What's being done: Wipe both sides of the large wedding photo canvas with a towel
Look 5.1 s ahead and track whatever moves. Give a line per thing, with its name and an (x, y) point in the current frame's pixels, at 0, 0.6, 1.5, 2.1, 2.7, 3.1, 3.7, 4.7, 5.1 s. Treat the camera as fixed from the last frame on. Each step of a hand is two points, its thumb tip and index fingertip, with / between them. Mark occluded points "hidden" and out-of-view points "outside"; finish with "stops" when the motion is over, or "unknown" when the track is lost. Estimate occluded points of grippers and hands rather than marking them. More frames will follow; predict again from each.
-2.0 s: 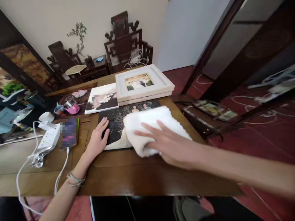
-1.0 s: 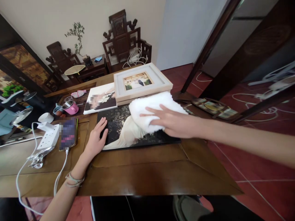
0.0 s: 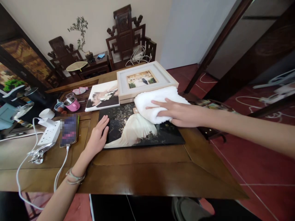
white fluffy towel: (159, 104) (164, 136) (145, 132) (144, 145) (127, 112) (143, 150) (123, 130) (117, 108) (165, 116)
left hand: (109, 127)/(111, 119) (109, 127)/(111, 119) (108, 127)/(111, 119) (108, 127)/(110, 119) (108, 127)/(110, 118) (108, 127)/(110, 118) (99, 123)/(102, 112) (110, 128)/(113, 120) (110, 128)/(112, 118)
right hand: (174, 118)/(154, 120) (179, 158)/(156, 162) (155, 153)/(134, 156) (147, 175)/(130, 169) (128, 124)/(113, 122) (142, 184)/(127, 176) (125, 150)/(112, 151) (119, 117)/(107, 118) (177, 133)/(157, 134)

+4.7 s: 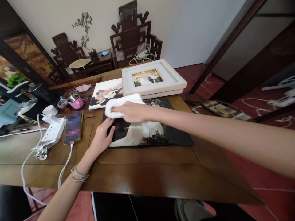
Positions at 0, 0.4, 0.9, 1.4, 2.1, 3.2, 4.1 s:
white fluffy towel: (124, 106) (174, 115) (170, 112) (164, 100) (172, 118) (159, 105) (150, 107)
right hand: (126, 115)/(113, 116) (187, 134)/(165, 134) (187, 127)/(165, 128) (178, 114)/(157, 112) (190, 135)/(167, 137) (166, 119)/(145, 118) (153, 121)/(136, 119)

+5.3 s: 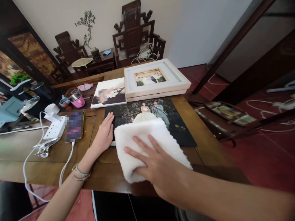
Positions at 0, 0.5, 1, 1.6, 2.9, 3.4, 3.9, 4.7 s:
white fluffy towel: (149, 148) (133, 108) (151, 147) (131, 126) (157, 105) (174, 141) (169, 103) (167, 106)
left hand: (113, 124)/(117, 115) (113, 125)/(117, 115) (113, 125)/(116, 116) (107, 119)/(110, 110) (114, 125)/(116, 117) stops
right hand: (151, 178)/(132, 171) (133, 121)/(117, 117) (150, 177)/(128, 168) (132, 146)/(117, 145) (162, 112)/(145, 112) (190, 167)/(166, 168) (178, 117)/(159, 115) (182, 121)/(162, 121)

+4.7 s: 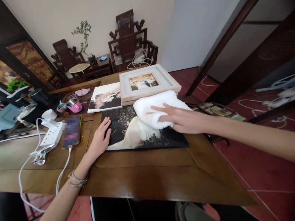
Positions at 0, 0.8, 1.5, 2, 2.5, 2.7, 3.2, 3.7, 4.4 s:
white fluffy towel: (159, 109) (161, 130) (149, 153) (134, 112) (143, 147) (135, 121) (131, 149) (125, 114) (159, 109)
left hand: (110, 129)/(112, 120) (111, 129)/(112, 120) (111, 129)/(113, 120) (111, 129)/(113, 120) (110, 129)/(113, 120) (110, 129)/(113, 120) (101, 124)/(105, 116) (111, 130)/(114, 121) (111, 129)/(111, 121)
right hand: (174, 123)/(156, 124) (175, 150)/(154, 152) (163, 183)/(142, 182) (137, 125)/(121, 123) (147, 174)/(127, 169) (135, 137)/(119, 133) (140, 175)/(127, 177) (128, 124)/(111, 124) (170, 123)/(154, 123)

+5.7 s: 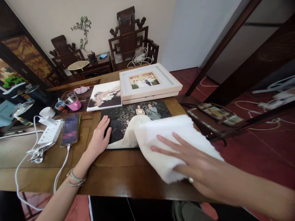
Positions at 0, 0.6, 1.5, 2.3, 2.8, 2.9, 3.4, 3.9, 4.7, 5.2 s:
white fluffy towel: (174, 145) (153, 106) (147, 108) (137, 112) (147, 145) (149, 154) (132, 109) (145, 151) (142, 145) (134, 117)
right hand: (193, 174)/(172, 177) (161, 120)/(144, 119) (150, 121)/(134, 120) (145, 126)/(127, 126) (156, 171)/(135, 170) (159, 183)/(138, 181) (132, 122)/(118, 120) (143, 183)/(128, 174) (138, 176)/(125, 167) (130, 134)/(118, 129)

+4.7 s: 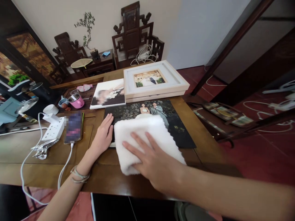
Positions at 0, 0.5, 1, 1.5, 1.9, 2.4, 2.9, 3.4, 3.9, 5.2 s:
white fluffy towel: (146, 144) (139, 116) (148, 143) (120, 108) (154, 108) (177, 135) (166, 105) (179, 134) (166, 110) (175, 147)
right hand: (142, 175)/(129, 166) (134, 132)/(121, 127) (155, 168)/(137, 166) (118, 118)/(106, 120) (163, 120)/(145, 120) (196, 160)/(172, 162) (169, 121)/(156, 122) (191, 159)/(174, 163) (170, 127)/(158, 128) (186, 173)/(166, 174)

